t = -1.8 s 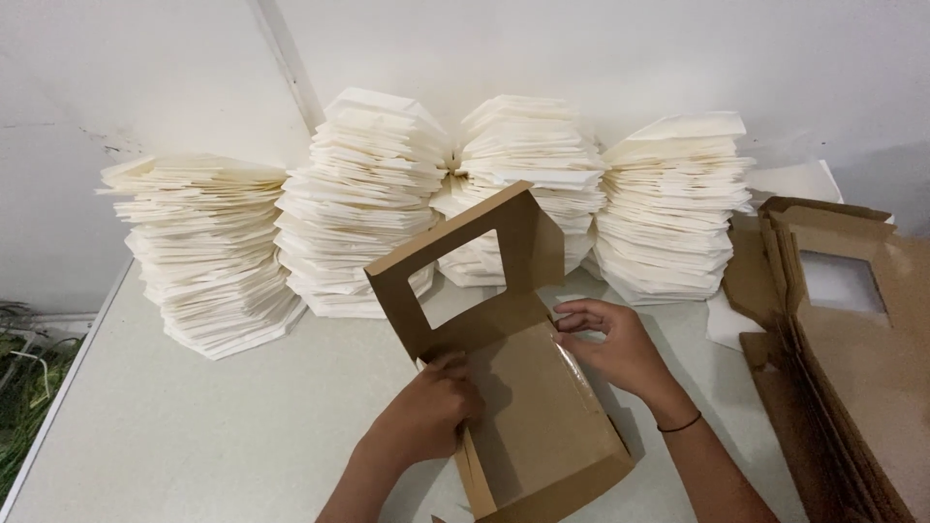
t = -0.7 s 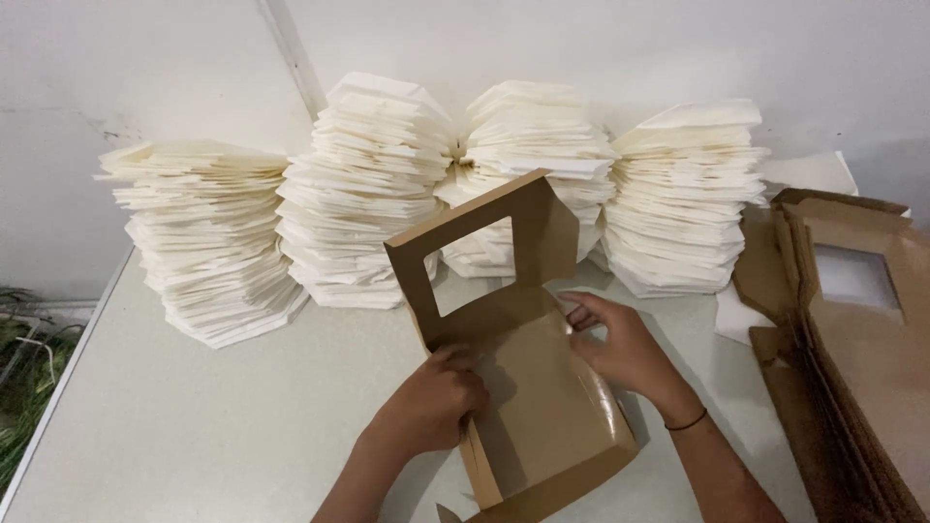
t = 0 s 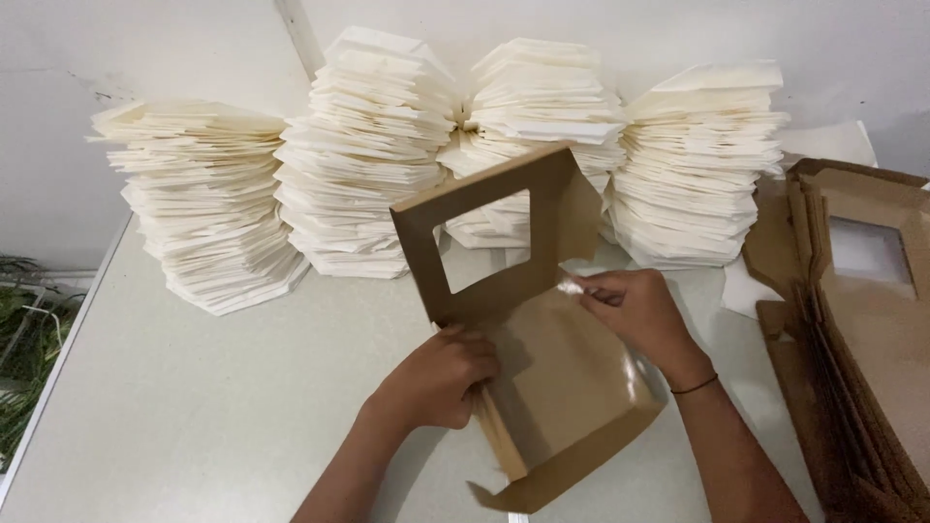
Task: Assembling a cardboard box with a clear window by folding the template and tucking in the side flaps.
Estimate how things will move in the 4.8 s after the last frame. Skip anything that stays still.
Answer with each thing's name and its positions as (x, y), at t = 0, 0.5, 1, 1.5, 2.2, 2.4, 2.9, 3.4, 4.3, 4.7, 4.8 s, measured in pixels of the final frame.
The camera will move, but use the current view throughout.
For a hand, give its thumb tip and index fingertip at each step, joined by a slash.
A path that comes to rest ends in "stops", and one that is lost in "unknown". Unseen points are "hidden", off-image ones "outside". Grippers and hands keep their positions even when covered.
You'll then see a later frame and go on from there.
brown cardboard box with clear window: (526, 327) (547, 319) (587, 344) (548, 320) (551, 323) (531, 318) (462, 298) (450, 299) (467, 292) stops
left hand: (461, 390)/(474, 391) (486, 395)/(519, 366) (537, 412)/(588, 401) (524, 418)/(526, 406) (533, 415)/(548, 399) (533, 414)/(552, 394) (513, 386)/(498, 393) (507, 375)/(498, 392) (517, 387)/(509, 392) (518, 380)/(506, 393) (518, 382)/(521, 376)
right hand: (579, 300)/(573, 278) (600, 303)/(585, 273) (606, 304)/(587, 276) (631, 277)/(618, 273) (606, 279)/(598, 273) (601, 270)/(595, 253) (617, 386)/(589, 359) (580, 376)/(594, 378) (571, 391)/(581, 388) (564, 385)/(580, 385) (559, 388)/(573, 387)

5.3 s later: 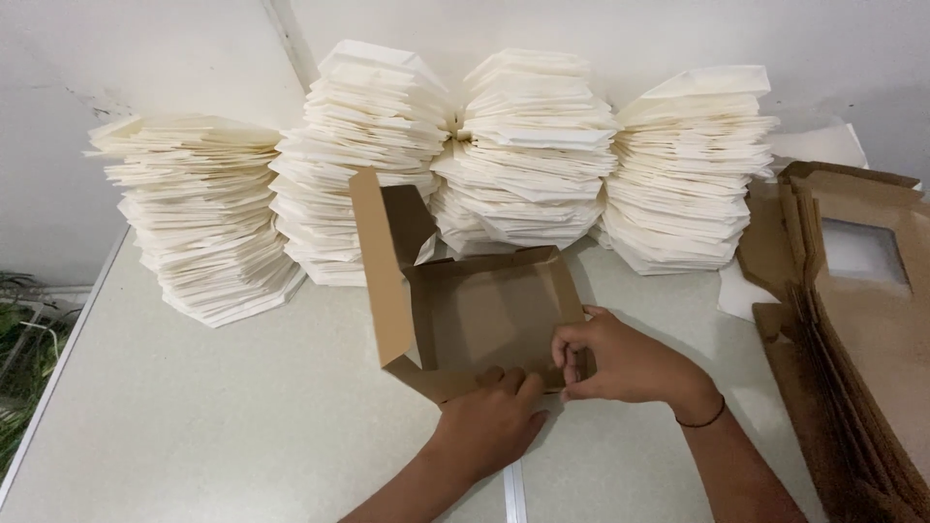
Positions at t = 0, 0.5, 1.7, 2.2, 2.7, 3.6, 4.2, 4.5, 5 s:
brown cardboard box with clear window: (468, 302) (485, 327) (523, 307) (518, 296) (520, 296) (515, 286) (517, 285) (525, 298) (518, 321)
left hand: (539, 414)/(523, 399) (524, 435)/(541, 426) (472, 396)/(485, 382) (456, 344)/(474, 351) (463, 362)/(467, 318) (443, 331)/(455, 312) (443, 314)/(420, 252) (448, 317)/(423, 258) (419, 299)/(422, 266)
right hand: (560, 400)/(568, 375) (576, 327)/(568, 296) (573, 326)/(568, 269) (573, 345)/(565, 277) (580, 371)/(567, 278) (581, 370)/(569, 274) (622, 267)/(622, 220) (600, 282)/(604, 238) (599, 315)/(594, 258)

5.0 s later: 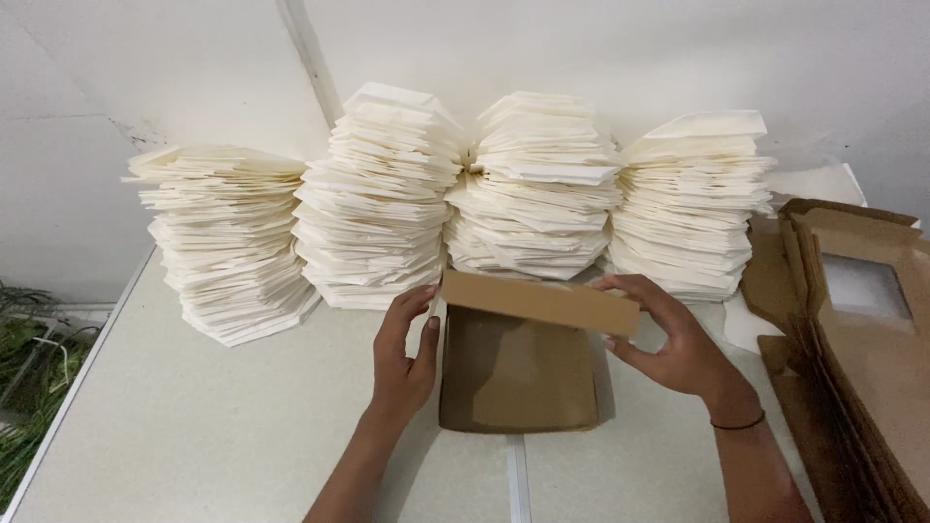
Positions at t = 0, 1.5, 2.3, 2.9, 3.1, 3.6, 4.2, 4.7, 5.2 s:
brown cardboard box with clear window: (526, 341) (501, 337) (488, 343) (489, 341) (494, 340) (492, 340) (493, 343) (559, 368) (558, 371)
left hand: (431, 319)/(435, 287) (433, 328)/(438, 283) (436, 320)/(433, 285) (441, 320)/(437, 285) (446, 323)/(440, 286) (442, 329)/(436, 291) (412, 338)/(432, 290) (480, 365)/(474, 320) (497, 357)/(478, 314)
right hand: (604, 338)/(599, 282) (584, 370)/(570, 316) (572, 368)/(561, 337) (566, 398)/(554, 317) (579, 384)/(555, 314) (576, 397)/(556, 329) (571, 390)/(561, 331) (578, 343)/(574, 294) (574, 361)/(567, 300)

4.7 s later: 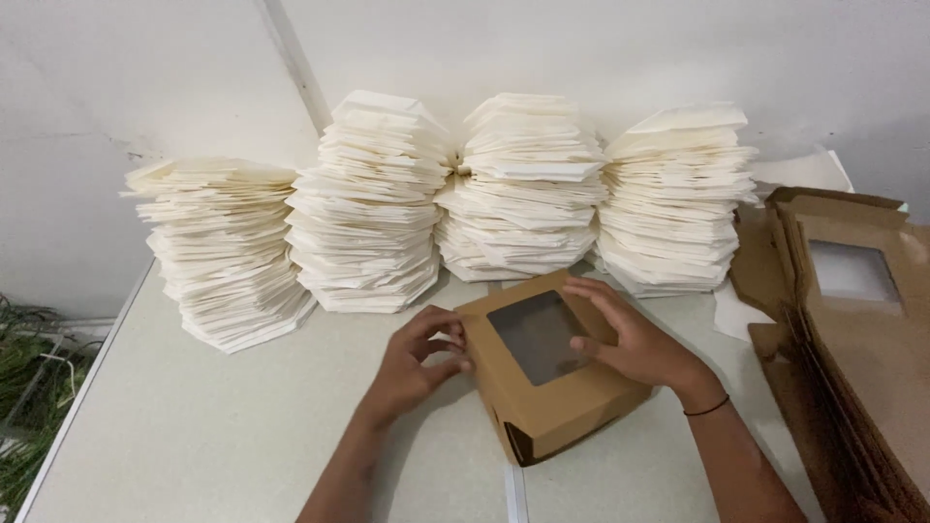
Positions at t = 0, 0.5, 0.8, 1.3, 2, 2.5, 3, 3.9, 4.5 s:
left hand: (472, 363)/(465, 319) (487, 354)/(468, 313) (489, 355)/(465, 317) (487, 357)/(470, 323) (505, 446)/(504, 356) (491, 418)/(494, 330) (494, 445)/(493, 329) (480, 380)/(480, 314) (492, 388)/(491, 321)
right hand: (566, 338)/(563, 290) (564, 355)/(556, 296) (561, 359)/(549, 300) (562, 362)/(546, 302) (562, 375)/(547, 306) (529, 455)/(489, 387) (527, 464)/(484, 393) (531, 449)/(498, 408) (550, 450)/(526, 421)

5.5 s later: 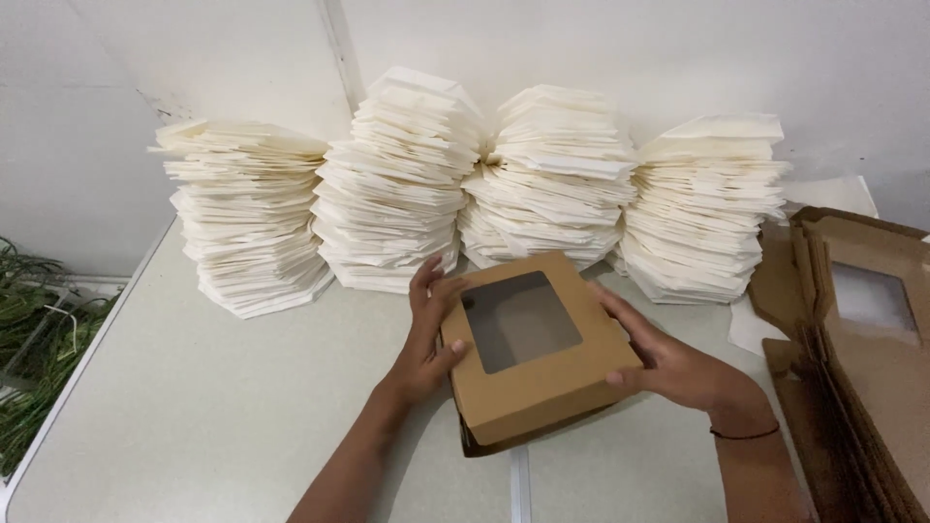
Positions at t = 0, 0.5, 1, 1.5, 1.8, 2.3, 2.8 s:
left hand: (467, 342)/(469, 275) (459, 431)/(479, 334) (456, 399)/(497, 337) (464, 397)/(494, 339) (467, 402)/(497, 343) (485, 421)/(506, 361) (492, 380)/(501, 330)
right hand: (593, 382)/(591, 292) (621, 341)/(577, 311) (601, 349)/(579, 308) (597, 346)/(583, 306) (597, 347)/(575, 304) (576, 408)/(564, 327) (564, 400)/(562, 317)

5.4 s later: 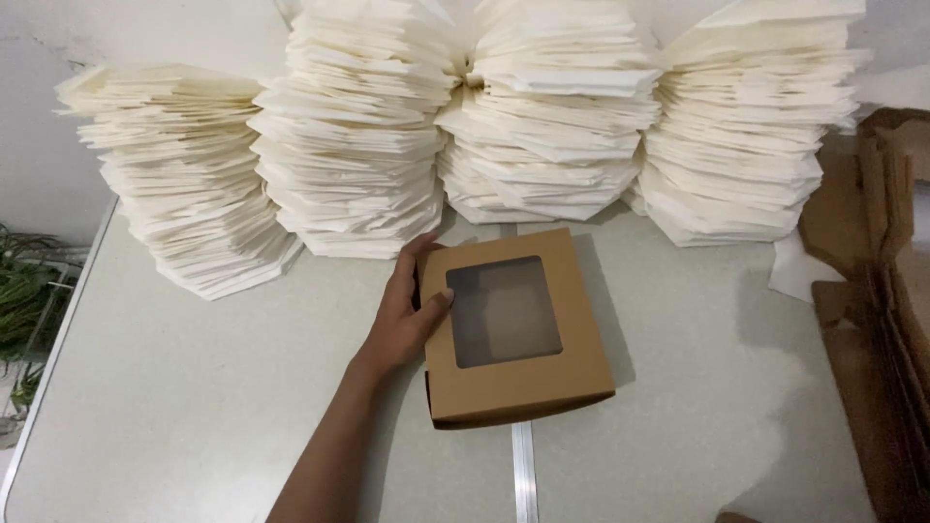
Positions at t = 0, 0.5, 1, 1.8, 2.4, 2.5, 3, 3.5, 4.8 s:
brown cardboard box with clear window: (513, 325) (514, 327) (500, 328) (524, 255) (511, 231) (516, 228) (531, 227) stops
left hand: (447, 292)/(435, 233) (448, 295)/(434, 235) (429, 295)/(419, 236) (402, 303)/(417, 224) (427, 309)/(436, 236) (441, 308)/(441, 241) (489, 349)/(458, 235) (457, 350)/(452, 234) (466, 309)/(454, 236)

